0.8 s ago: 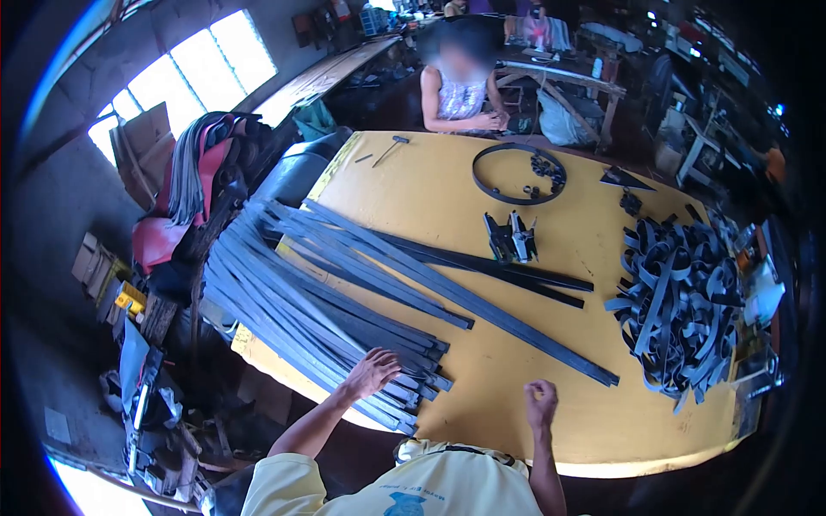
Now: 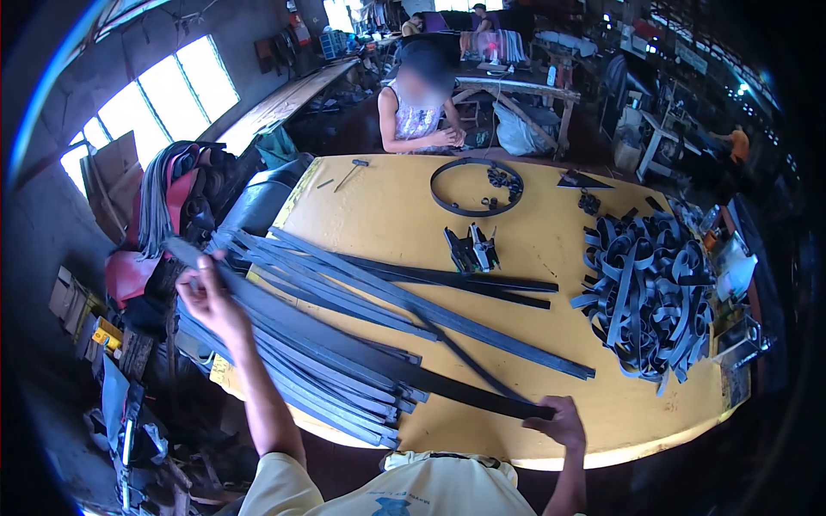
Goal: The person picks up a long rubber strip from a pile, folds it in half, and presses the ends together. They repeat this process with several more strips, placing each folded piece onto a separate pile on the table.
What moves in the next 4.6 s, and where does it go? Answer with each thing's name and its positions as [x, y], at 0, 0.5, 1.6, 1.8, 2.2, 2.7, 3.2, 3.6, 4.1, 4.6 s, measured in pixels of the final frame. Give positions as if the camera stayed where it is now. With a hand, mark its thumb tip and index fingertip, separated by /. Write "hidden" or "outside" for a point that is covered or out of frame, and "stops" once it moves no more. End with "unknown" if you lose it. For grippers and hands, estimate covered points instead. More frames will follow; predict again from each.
long dark gray rubber strip: [355, 351] [366, 375] [397, 378] [397, 377] [392, 377] [434, 386] [441, 388] [434, 307] stops
left hand: [203, 263]/[201, 270] [184, 283]/[169, 295] [534, 429]/[535, 407] [532, 427]/[533, 404] [532, 432]/[534, 408] [391, 382]/[399, 368] [264, 298]/[270, 279] [310, 258]/[302, 236] [363, 404]/[355, 386] [373, 422]/[369, 407]
right hand: [520, 425]/[535, 414] [536, 433]/[547, 422] [598, 408]/[623, 392] [577, 425]/[579, 403] [552, 416]/[557, 405] [642, 413]/[645, 412] [639, 436]/[642, 436] [578, 367]/[581, 370] [499, 382]/[500, 384] [381, 384]/[382, 370]

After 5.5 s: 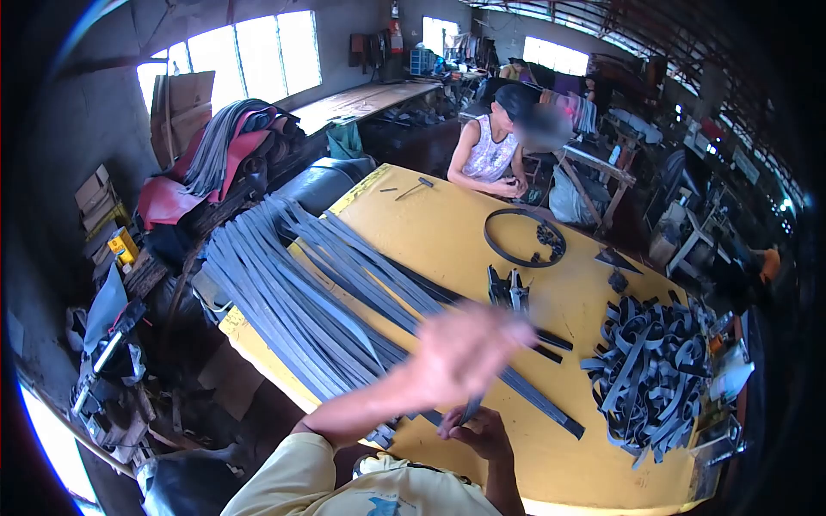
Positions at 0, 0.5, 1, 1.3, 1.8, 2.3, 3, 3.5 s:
long dark gray rubber strip: [381, 364] [372, 349] [384, 349] [402, 352] [437, 357] [423, 363] [459, 371] [454, 313]
left hand: [515, 341]/[522, 323] [181, 186]/[187, 188] [461, 402]/[474, 374] [483, 419]/[481, 411] [533, 450]/[536, 440] [472, 421]/[494, 409] [310, 231]/[322, 216] [377, 262]/[383, 248]
right hand: [448, 439]/[448, 422] [565, 466]/[576, 472] [484, 427]/[492, 419] [539, 460]/[546, 447] [544, 454]/[549, 432] [559, 456]/[568, 449] [592, 477]/[595, 475] [559, 416]/[561, 412]

